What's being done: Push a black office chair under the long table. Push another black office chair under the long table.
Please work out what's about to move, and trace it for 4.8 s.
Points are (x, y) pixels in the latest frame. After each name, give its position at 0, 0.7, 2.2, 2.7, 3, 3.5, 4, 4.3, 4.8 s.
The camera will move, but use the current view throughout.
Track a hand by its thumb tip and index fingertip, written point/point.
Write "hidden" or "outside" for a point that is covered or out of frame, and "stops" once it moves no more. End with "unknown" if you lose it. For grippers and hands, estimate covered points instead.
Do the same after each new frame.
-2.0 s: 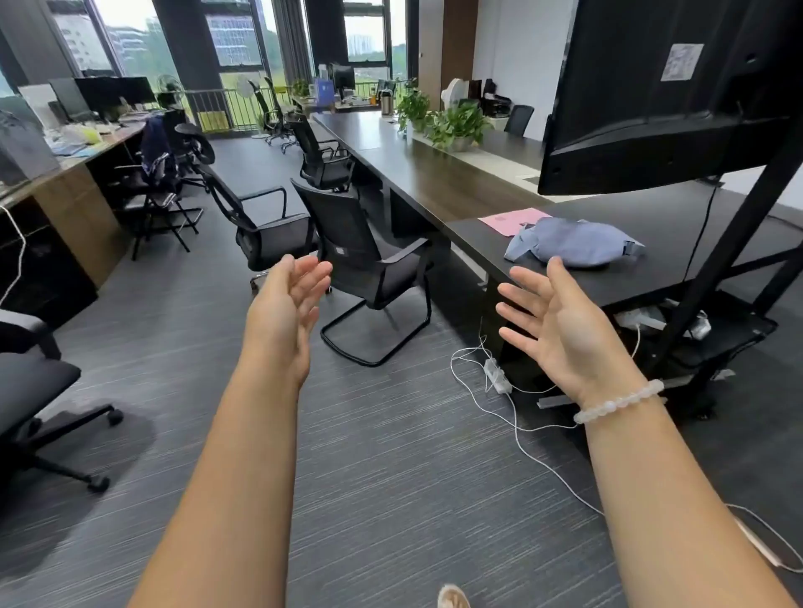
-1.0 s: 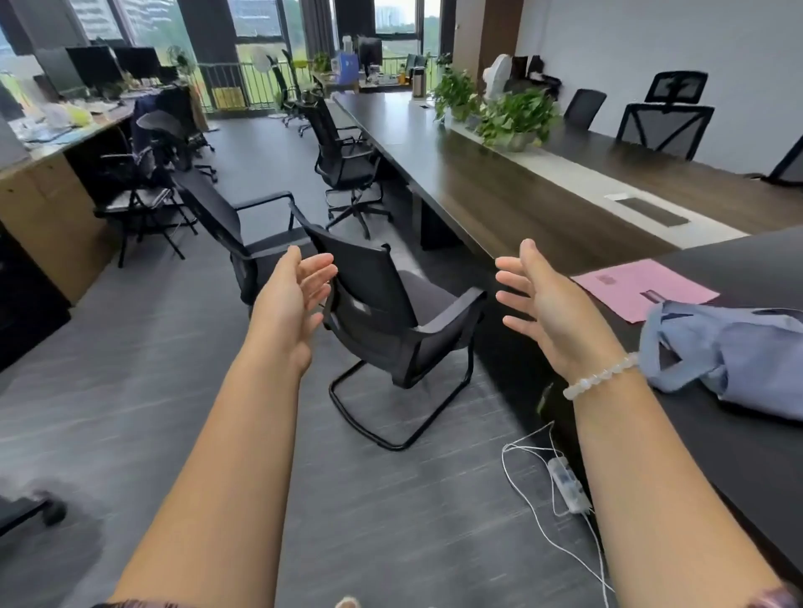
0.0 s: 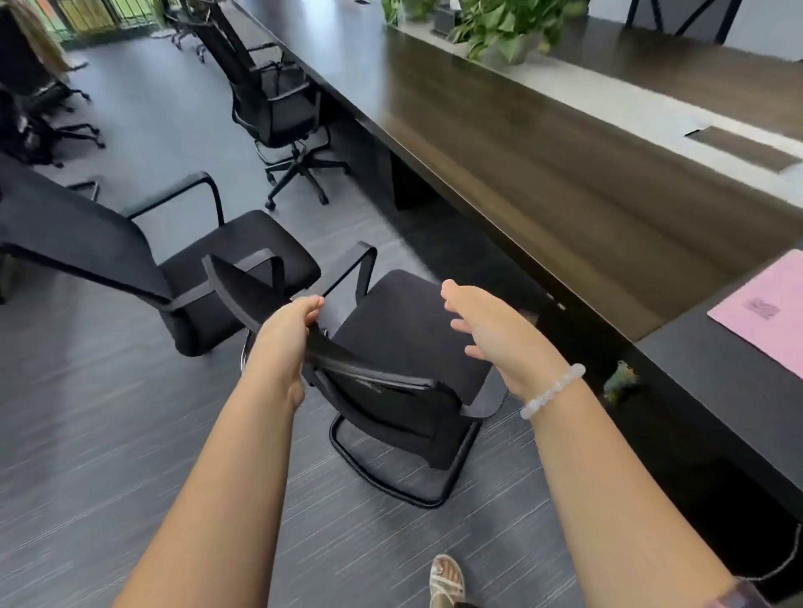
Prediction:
black mesh office chair with sled base: (389, 370) (378, 381) (440, 305) (453, 274) (445, 264) (434, 254) (402, 229) stops
left hand: (322, 298)/(329, 300) (287, 353)/(300, 324) (404, 233)/(419, 220) (433, 210)/(448, 205) (433, 202)/(446, 199) (425, 202)/(440, 198) (398, 115)/(408, 115) (285, 88)/(292, 84) (48, 139)/(52, 135)
right hand: (446, 280)/(441, 286) (325, 379)/(359, 337) (483, 281)/(470, 277) (504, 248)/(504, 244) (502, 243)/(505, 238) (490, 248)/(491, 244) (411, 121)/(417, 115) (347, 109)/(353, 100) (164, 146)/(178, 129)

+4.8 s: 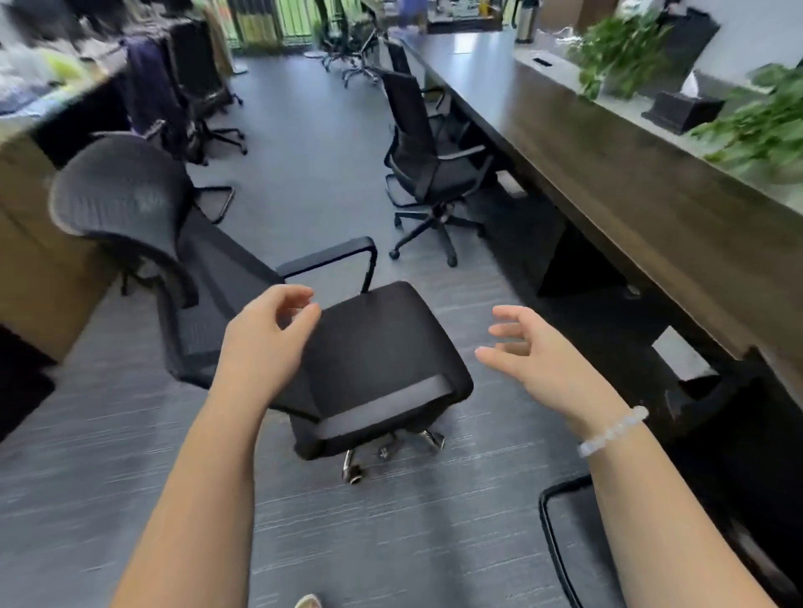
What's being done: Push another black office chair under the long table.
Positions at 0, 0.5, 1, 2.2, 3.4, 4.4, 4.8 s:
black wheeled office chair with headrest: (320, 357) (320, 357) (184, 302) (62, 244) (272, 207) (477, 177) (520, 159)
left hand: (314, 303)/(316, 290) (58, 237)/(68, 216) (99, 183)/(113, 165) (42, 183)/(103, 190) (270, 140)/(304, 160) (498, 121)/(502, 139) (546, 105)/(546, 122)
right hand: (476, 345)/(488, 305) (204, 289)/(243, 249) (126, 236)/(153, 204) (103, 234)/(123, 237) (326, 211)/(340, 205) (535, 181)/(541, 171) (581, 160)/(584, 153)

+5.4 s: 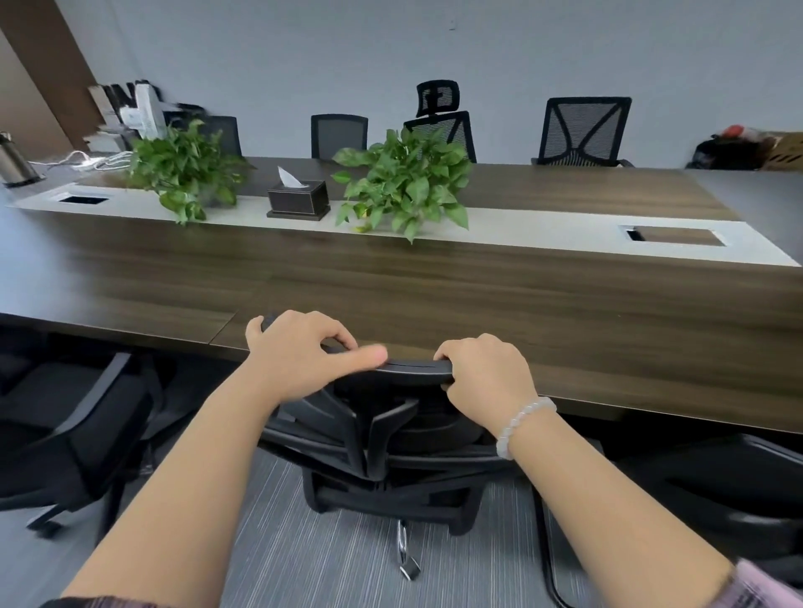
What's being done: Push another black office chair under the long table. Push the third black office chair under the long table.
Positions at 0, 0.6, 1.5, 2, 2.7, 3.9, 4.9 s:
black wheeled office chair with headrest: (386, 439) (392, 431) (274, 440) stops
black wheeled mesh office chair: (65, 432) (65, 432) (65, 432) (65, 432) (65, 432) outside (88, 422)
left hand: (386, 337)/(357, 355) (318, 305)/(329, 336) outside outside outside outside outside
right hand: (453, 368)/(429, 351) (445, 370)/(423, 353) (152, 442)/(157, 407) outside outside outside outside

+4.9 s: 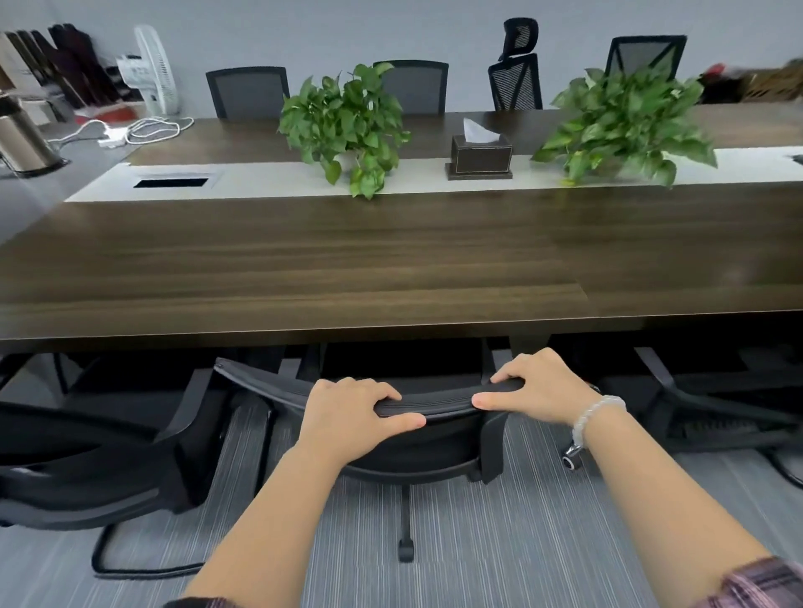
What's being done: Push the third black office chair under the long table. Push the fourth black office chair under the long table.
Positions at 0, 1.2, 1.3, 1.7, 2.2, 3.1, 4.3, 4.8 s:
black wheeled mesh office chair: (412, 439) (438, 389) (431, 392) (240, 374) stops
black mesh office chair with sled base: (94, 458) (94, 458) (94, 458) (94, 458) (94, 458) outside outside outside
left hand: (426, 416)/(402, 395) (438, 317)/(437, 310) (395, 310)/(404, 305) (180, 355)/(197, 350) outside outside outside outside
right hand: (472, 401)/(486, 385) (511, 336)/(517, 323) (499, 333)/(505, 322) (349, 304)/(338, 308) (0, 395)/(26, 382) outside outside outside

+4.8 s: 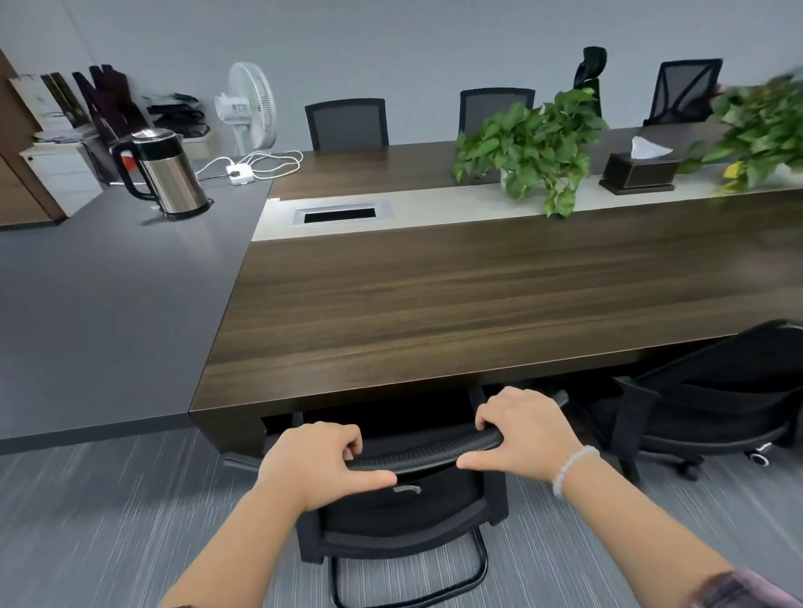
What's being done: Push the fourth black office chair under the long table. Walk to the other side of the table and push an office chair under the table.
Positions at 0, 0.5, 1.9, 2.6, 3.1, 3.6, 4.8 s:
black mesh office chair with sled base: (404, 495) (409, 463) (378, 422) (354, 443) (354, 443) hidden hidden
left hand: (392, 477)/(358, 455) (377, 443)/(342, 428) (360, 366)/(337, 390) (216, 320)/(232, 326) outside outside outside
right hand: (455, 460)/(481, 432) (437, 429)/(474, 408) (426, 394)/(462, 380) (299, 299)/(294, 310) outside outside outside

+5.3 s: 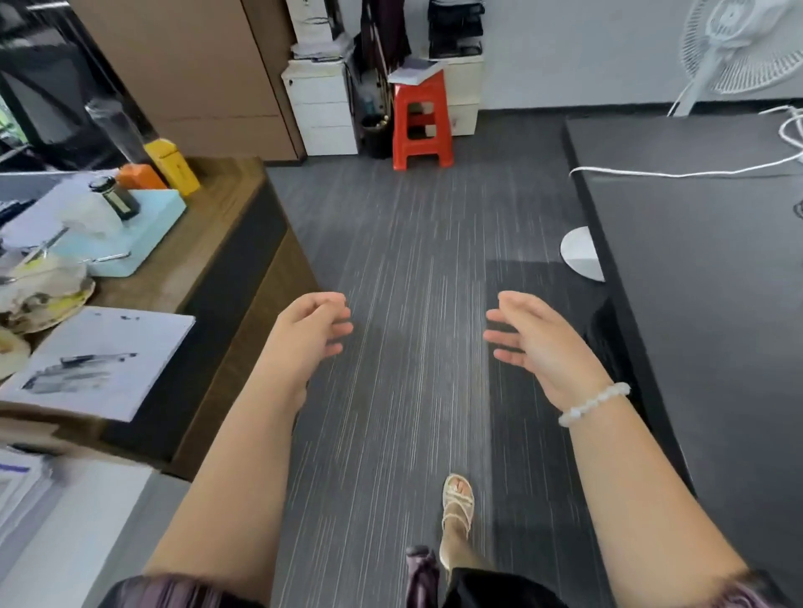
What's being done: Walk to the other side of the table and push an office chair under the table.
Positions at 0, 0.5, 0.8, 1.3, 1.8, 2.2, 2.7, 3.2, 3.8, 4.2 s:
left hand: (335, 297)/(348, 295) (414, 86)/(417, 81) (431, 28)/(436, 21) outside outside outside outside outside outside outside
right hand: (500, 300)/(493, 291) (512, 111)/(518, 88) (505, 47)/(509, 45) (513, 13)/(514, 13) outside outside outside outside outside outside

